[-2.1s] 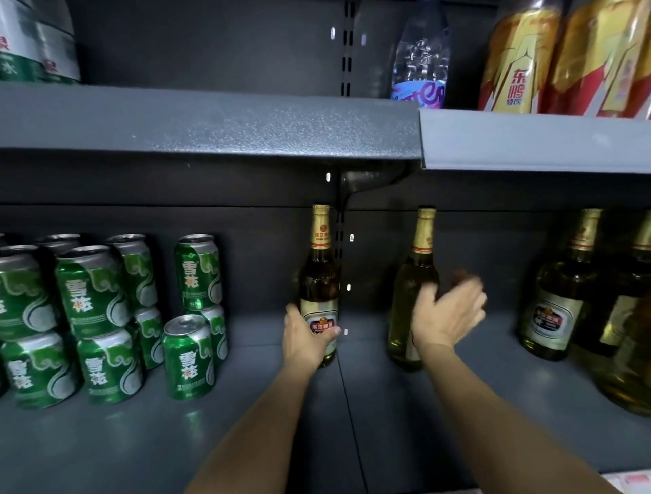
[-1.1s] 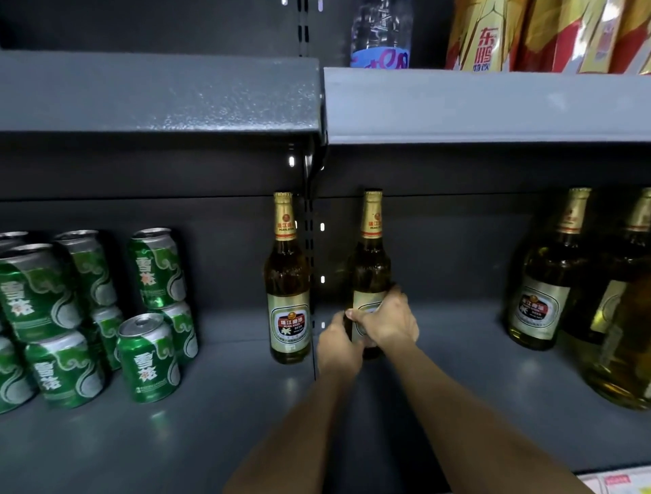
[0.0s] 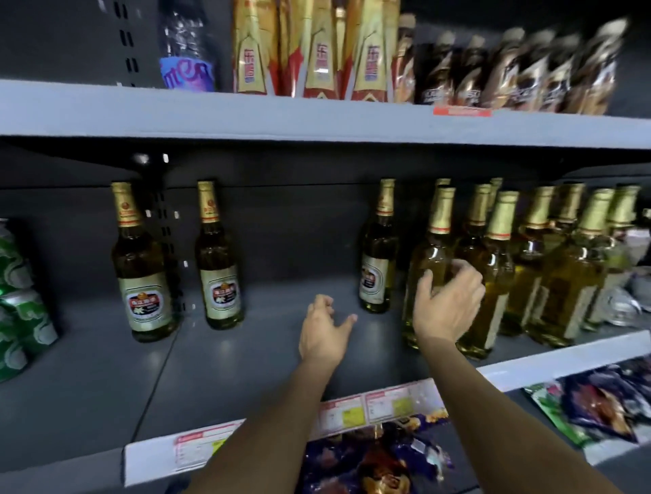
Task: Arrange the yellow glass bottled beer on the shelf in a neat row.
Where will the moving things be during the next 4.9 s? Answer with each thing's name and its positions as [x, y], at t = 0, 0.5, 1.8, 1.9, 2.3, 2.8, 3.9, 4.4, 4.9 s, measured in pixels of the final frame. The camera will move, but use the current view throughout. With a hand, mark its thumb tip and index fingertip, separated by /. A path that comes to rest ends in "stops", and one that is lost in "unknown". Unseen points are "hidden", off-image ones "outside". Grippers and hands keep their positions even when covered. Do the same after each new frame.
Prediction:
yellow glass beer bottle: [430, 273] [430, 269] [290, 259] stops
yellow glass beer bottle: [377, 257] [377, 257] [377, 257] [377, 257] [379, 252] [380, 255] [356, 253] stops
left hand: [357, 316]/[337, 304] [426, 298]/[408, 290] [302, 301]/[274, 281] [299, 300]/[276, 282] [295, 300]/[276, 282] [296, 301]/[275, 281] [352, 289]/[335, 274] [416, 313]/[402, 292] [488, 291]/[463, 297]
right hand: [431, 274]/[453, 266] [443, 284]/[463, 269] [268, 261]/[301, 247] [269, 260]/[301, 247] [371, 232]/[395, 236] [356, 263]/[393, 256] [352, 274]/[359, 260] [435, 265]/[442, 262] [485, 285]/[519, 274]

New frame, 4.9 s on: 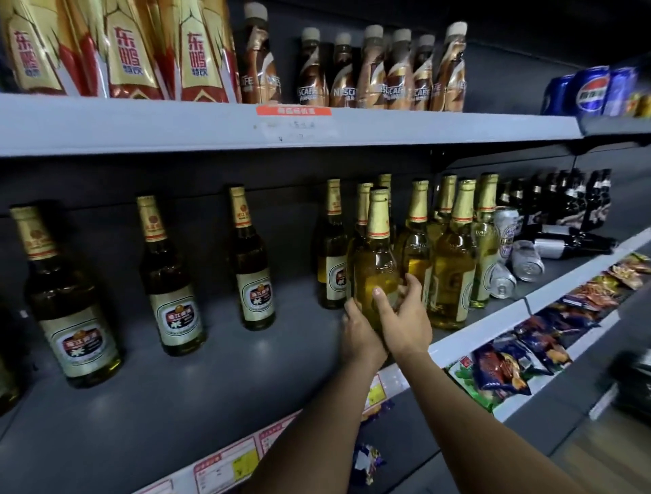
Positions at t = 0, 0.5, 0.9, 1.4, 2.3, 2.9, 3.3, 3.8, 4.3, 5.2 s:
yellow glass beer bottle: [376, 277] [284, 299] [128, 321] outside outside outside outside stops
yellow glass beer bottle: [358, 250] [358, 250] [358, 250] [358, 250] [358, 250] [358, 250] [358, 250] [358, 250] [364, 263] [169, 323]
left hand: [375, 294]/[363, 300] [304, 351]/[290, 322] [155, 390]/[127, 363] outside outside outside [220, 380]/[189, 372] [355, 322]/[323, 300] [392, 291]/[346, 272] [204, 364]/[165, 336]
right hand: [375, 287]/[407, 269] [264, 328]/[297, 274] [74, 371]/[143, 319] outside outside outside/[46, 359] [321, 326]/[334, 303] [372, 233]/[382, 212] [358, 223]/[364, 222] [127, 324]/[159, 285]

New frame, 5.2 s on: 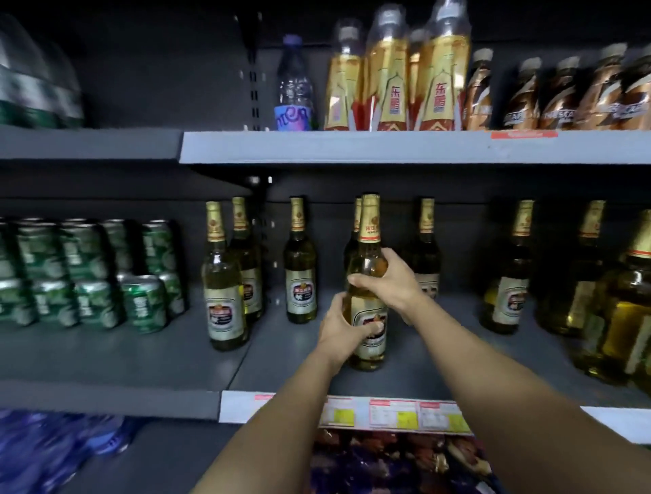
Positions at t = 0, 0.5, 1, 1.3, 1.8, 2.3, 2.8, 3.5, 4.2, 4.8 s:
yellow glass beer bottle: [367, 290] [293, 283] stops
yellow glass beer bottle: [620, 316] [620, 316] [620, 316] [620, 316] [620, 316] [620, 316] [621, 305] [496, 294] [370, 280] [363, 280]
left hand: [389, 327]/[361, 300] [301, 333]/[281, 305] [307, 329]/[291, 305] [308, 329]/[292, 305] [319, 330]/[296, 323] [549, 361]/[507, 341] [624, 341]/[562, 300] [538, 335]/[490, 314] [389, 333]/[361, 310] [378, 326]/[354, 305]
right hand: [348, 281]/[367, 261] [268, 279]/[293, 256] [277, 280]/[298, 262] [280, 278]/[302, 261] [376, 295]/[396, 284] outside [635, 239]/outside [502, 238]/[518, 236] [355, 284]/[382, 267] [345, 282]/[374, 269]

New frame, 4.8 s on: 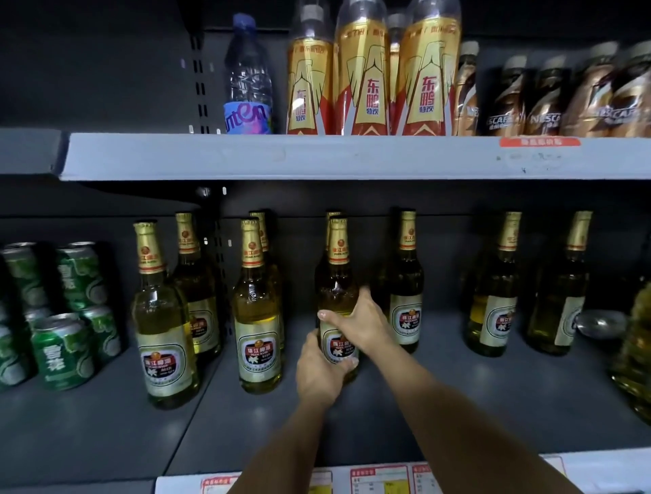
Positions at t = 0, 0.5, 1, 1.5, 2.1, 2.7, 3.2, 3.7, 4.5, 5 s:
yellow glass beer bottle: outside outside outside outside outside outside [636, 326] [469, 314] [417, 306] [416, 306]
left hand: [357, 361]/[329, 335] [353, 357]/[312, 326] [290, 337]/[230, 330] [287, 352]/[233, 336] [529, 381]/[490, 363] outside/[637, 353] outside/[600, 343] [499, 367]/[453, 337] [435, 358]/[401, 327] [437, 360]/[404, 326]
right hand: [317, 313]/[350, 293] [321, 326]/[350, 300] [320, 350]/[345, 328] [324, 357]/[350, 329] outside outside [644, 280]/[638, 279] [462, 270]/[463, 276] [406, 286]/[420, 280] [408, 312]/[428, 295]

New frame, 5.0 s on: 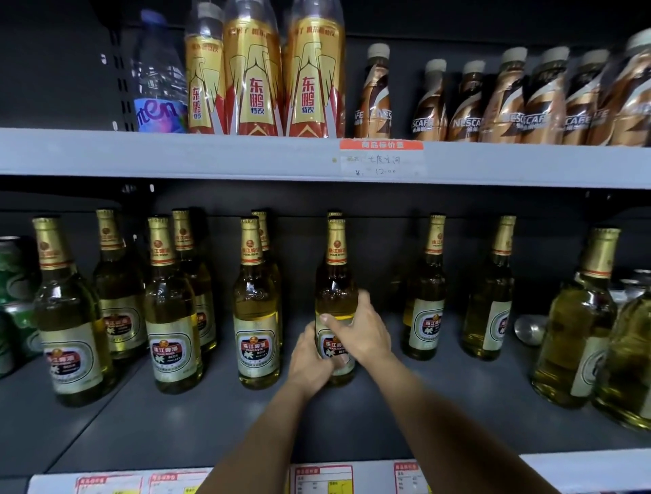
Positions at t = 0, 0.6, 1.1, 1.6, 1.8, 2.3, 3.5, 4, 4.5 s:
yellow glass beer bottle: [426, 295] [426, 295] [417, 290] [422, 286] [430, 278] stops
yellow glass beer bottle: [491, 295] [491, 295] [491, 295] [495, 290] [490, 289] [482, 301] [422, 308] [420, 309] [431, 308]
left hand: [350, 362]/[328, 327] [426, 350]/[402, 323] [437, 336]/[409, 321] [437, 321]/[408, 314] [465, 325]/[445, 316] [502, 338]/[458, 314] [445, 345]/[400, 317] [451, 363]/[408, 323] [497, 342]/[471, 344]
right hand: [323, 313]/[349, 296] [442, 310]/[449, 301] [421, 314]/[421, 304] [489, 280]/[528, 271] [472, 286]/[523, 269] [458, 296]/[503, 288] [431, 306]/[417, 318] [425, 316]/[417, 322] [540, 314]/[538, 317]

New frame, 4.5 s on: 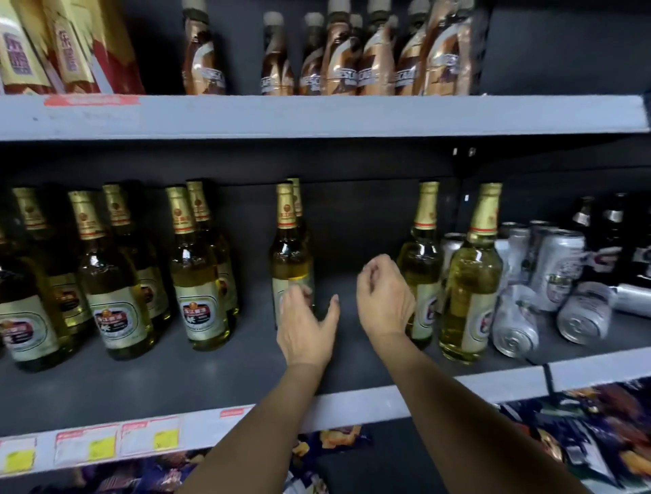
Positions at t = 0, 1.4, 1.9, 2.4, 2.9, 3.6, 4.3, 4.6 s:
yellow glass beer bottle: [420, 273] [364, 274] [364, 271] [364, 265] [364, 264] [372, 265] stops
yellow glass beer bottle: [472, 283] [435, 265] [389, 244] [380, 247] [369, 244] [356, 238] stops
left hand: [333, 295]/[311, 300] [387, 308]/[353, 290] [383, 310]/[348, 290] [384, 308]/[350, 287] [386, 309]/[349, 288] [383, 306]/[355, 283] [340, 253]/[363, 265] [350, 282]/[357, 278]
right hand: [369, 267]/[369, 271] [412, 266]/[446, 251] [376, 254]/[404, 239] [364, 263]/[371, 255] [364, 272]/[365, 264] [395, 264]/[380, 274] [395, 247]/[375, 269] [396, 264]/[382, 277]

